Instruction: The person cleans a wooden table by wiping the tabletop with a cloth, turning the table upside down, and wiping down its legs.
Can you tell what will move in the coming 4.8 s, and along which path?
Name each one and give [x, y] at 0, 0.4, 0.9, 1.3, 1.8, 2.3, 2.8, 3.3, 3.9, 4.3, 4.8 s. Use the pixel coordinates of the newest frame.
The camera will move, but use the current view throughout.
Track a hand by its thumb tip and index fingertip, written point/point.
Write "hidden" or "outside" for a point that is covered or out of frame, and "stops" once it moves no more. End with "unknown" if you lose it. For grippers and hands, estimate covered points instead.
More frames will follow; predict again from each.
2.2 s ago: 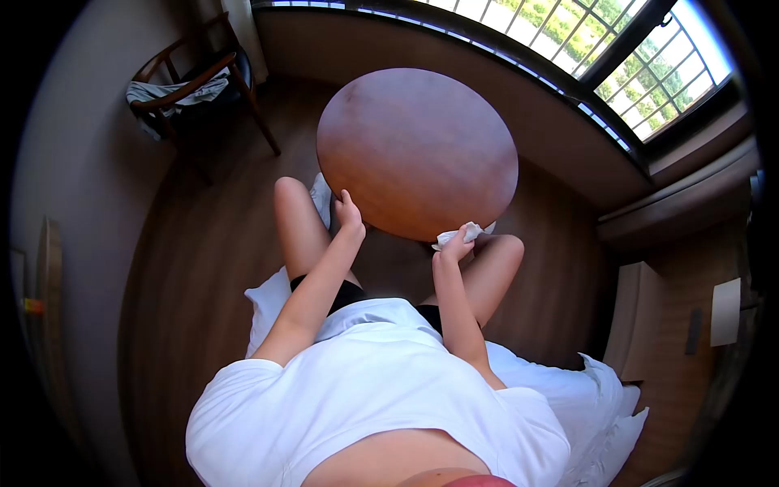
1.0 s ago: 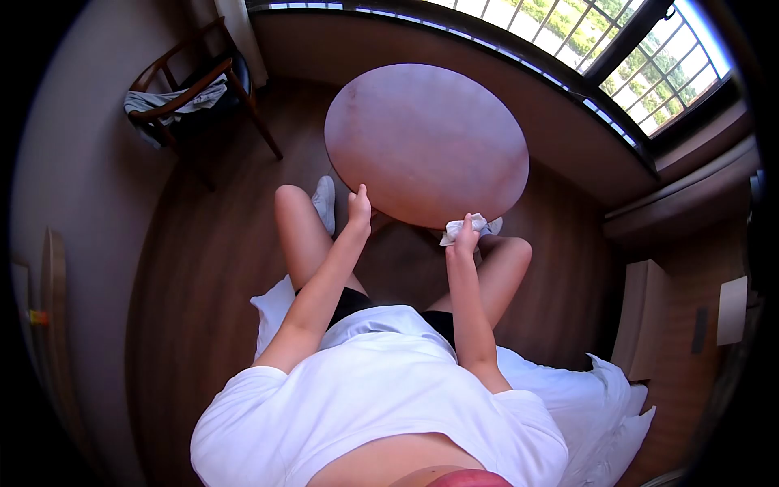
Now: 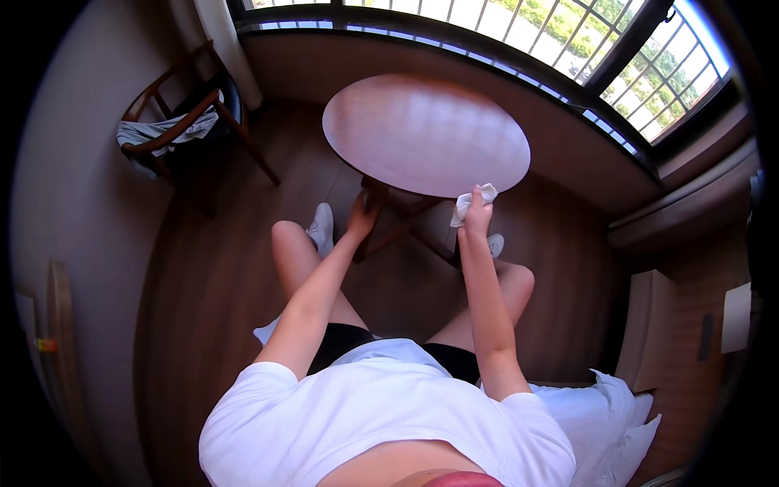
round wooden table: [424, 152] [425, 140] [427, 130] [427, 131] [426, 132] [426, 126] [425, 130] [423, 139] [423, 145] [429, 154] [431, 165]
white cloth: [472, 202] [475, 180] [478, 167] [477, 197] [469, 200] [469, 193] [468, 200] [467, 216] [469, 209] [472, 201] [471, 212]
left hand: [377, 206]/[362, 189] [388, 201]/[371, 181] [386, 183]/[368, 169] [384, 179]/[370, 167] [382, 175]/[368, 162] [384, 167]/[370, 166] [380, 172]/[363, 169] [376, 183]/[361, 185] [357, 220]/[347, 199] [354, 212]/[346, 191] [358, 217]/[350, 197]
right hand: [478, 187]/[476, 189] [482, 162]/[478, 165] [486, 150]/[482, 152] [472, 192]/[485, 194] [457, 204]/[477, 195] [458, 192]/[473, 187] [456, 199]/[472, 195] [454, 214]/[472, 208] [456, 208]/[473, 207] [461, 196]/[472, 198] [462, 206]/[473, 209]

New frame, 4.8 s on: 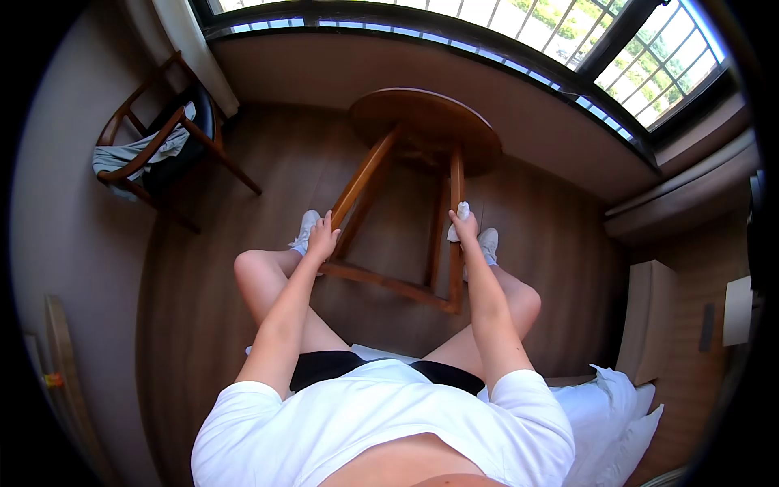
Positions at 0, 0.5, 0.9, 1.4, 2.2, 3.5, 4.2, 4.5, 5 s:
white cloth: [460, 217] [455, 219] [456, 227] [456, 234] [456, 266] [456, 246] [454, 228] [454, 217] [455, 191]
left hand: [338, 231]/[328, 210] [338, 236]/[330, 209] [335, 238]/[329, 210] [334, 240]/[328, 212] [338, 250]/[330, 223] [335, 250]/[331, 223] [333, 253]/[330, 223] [341, 249]/[331, 224] [351, 231]/[336, 221]
right hand: [449, 211]/[462, 214] [451, 227]/[465, 214] [448, 237]/[466, 221] [447, 244]/[465, 229] [447, 273]/[466, 253] [449, 252]/[455, 232] [449, 232]/[463, 211] [449, 223]/[465, 202] [449, 195]/[467, 175]

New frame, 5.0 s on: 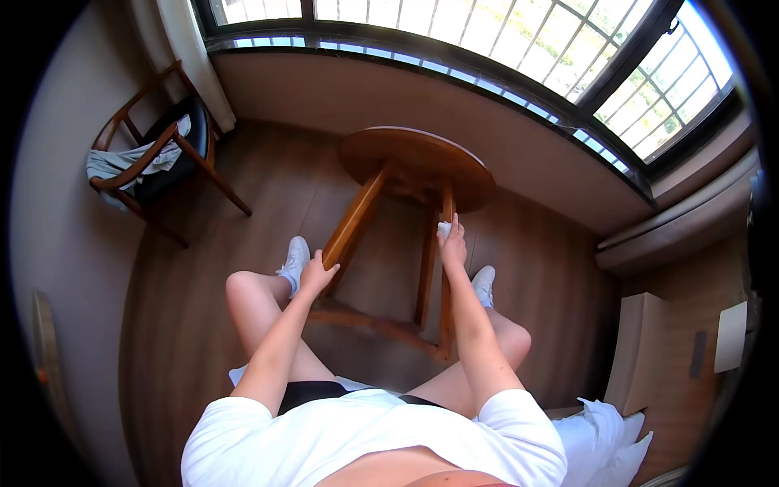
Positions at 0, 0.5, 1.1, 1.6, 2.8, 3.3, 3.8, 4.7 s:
white cloth: [444, 230] [445, 229] [446, 285] [448, 249] [449, 206] [450, 236] [447, 255] [448, 244]
left hand: [337, 266]/[322, 255] [337, 265]/[322, 255] [333, 266]/[321, 257] [332, 266]/[321, 256] [349, 240]/[340, 219] [353, 239]/[341, 219] [350, 240]/[340, 221] [346, 245]/[336, 223]
right hand: [439, 234]/[458, 214] [440, 236]/[455, 221] [439, 288]/[460, 285] [438, 251]/[456, 256] [443, 204]/[468, 202] [443, 243]/[468, 229] [440, 262]/[462, 246] [442, 251]/[463, 239]

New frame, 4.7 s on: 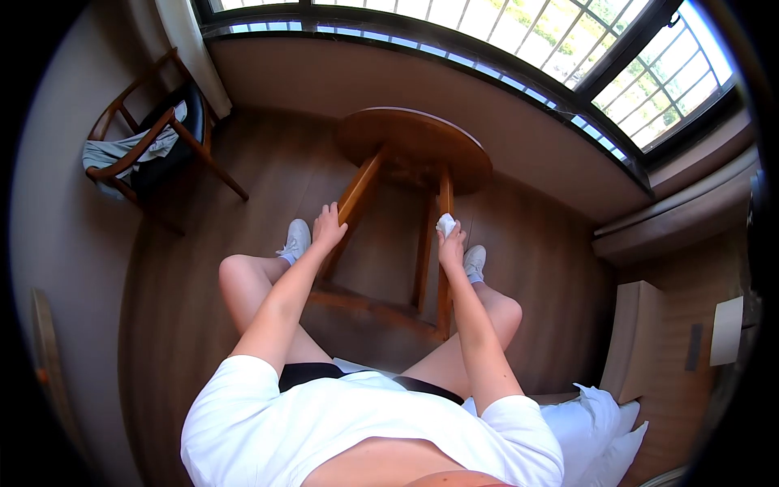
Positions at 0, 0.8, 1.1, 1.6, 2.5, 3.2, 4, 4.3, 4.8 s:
white cloth: [446, 224] [440, 296] [442, 278] [443, 264] [442, 275] [442, 285] [452, 284] [452, 301] [454, 256]
left hand: [344, 225]/[334, 203] [319, 262]/[318, 234] [318, 260]/[317, 233] [319, 263]/[319, 233] [321, 262]/[318, 233] [322, 260]/[318, 233] stops
right hand: [440, 231]/[460, 220] [434, 305]/[454, 292] [436, 283]/[455, 274] [437, 271]/[456, 263] [435, 284]/[455, 275] [433, 293]/[457, 284] [452, 273]/[440, 282] [453, 291]/[439, 297] [447, 250]/[457, 255]

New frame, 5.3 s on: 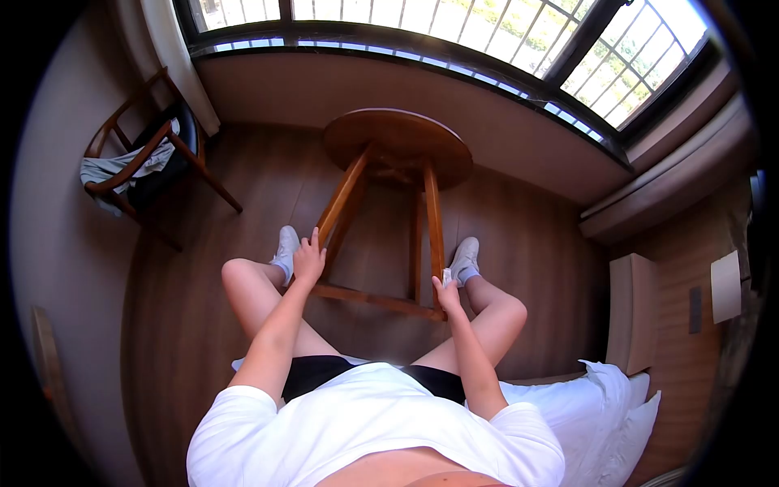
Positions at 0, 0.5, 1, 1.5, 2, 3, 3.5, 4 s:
round wooden table: [391, 186] [392, 182] [395, 178] stops
white cloth: [447, 276] [446, 267] [441, 217] [439, 179] [437, 182] [429, 170] [429, 170] [434, 203]
left hand: [324, 250]/[315, 228] [325, 253]/[315, 228] [328, 252]/[316, 228] [327, 251]/[315, 228] [328, 251]/[316, 228] [367, 170]/[351, 164] [367, 169]/[351, 163] [354, 190]/[343, 175]
right hand: [432, 277]/[446, 281] [431, 266]/[444, 271] [422, 220]/[441, 217] [419, 181]/[440, 175] [421, 184]/[441, 175] [423, 161]/[431, 160] [423, 162]/[430, 160] [425, 194]/[436, 192]

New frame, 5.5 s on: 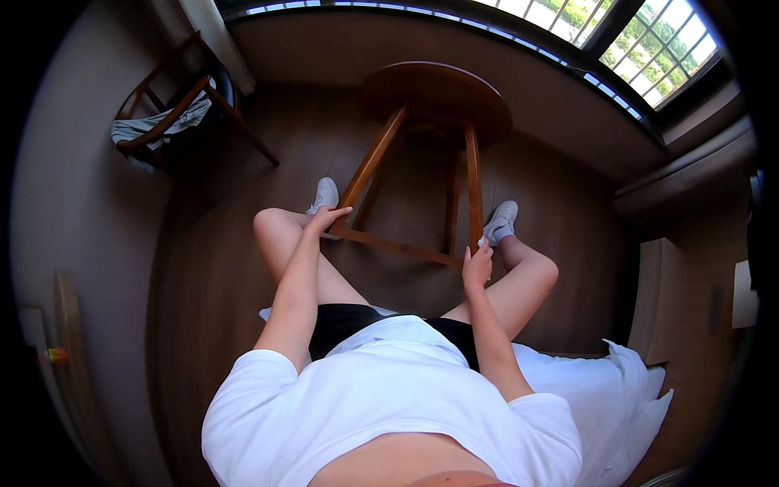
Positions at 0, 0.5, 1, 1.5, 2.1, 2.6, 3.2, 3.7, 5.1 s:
round wooden table: [426, 141] [427, 138] [423, 127] [419, 133] [414, 139] [427, 142] [430, 145] [440, 150] [439, 150]
white cloth: [482, 245] [487, 242] [487, 238] [487, 241] [492, 241] [458, 219] [429, 198] [437, 193] [437, 203]
left hand: [348, 207]/[343, 213] [356, 206]/[352, 211] [362, 189]/[347, 194] [384, 189]/[364, 191] [383, 185]/[377, 189] [407, 189]/[396, 188] [414, 197]/[417, 190] [423, 207]/[423, 189] [425, 206]/[425, 190]
right hand: [469, 248]/[486, 240] [475, 247]/[491, 238] [473, 236]/[487, 230] [476, 238]/[490, 233] [479, 240]/[493, 233] [468, 214]/[469, 207] [432, 208]/[437, 192] [434, 205]/[433, 198] [436, 195]/[439, 190]

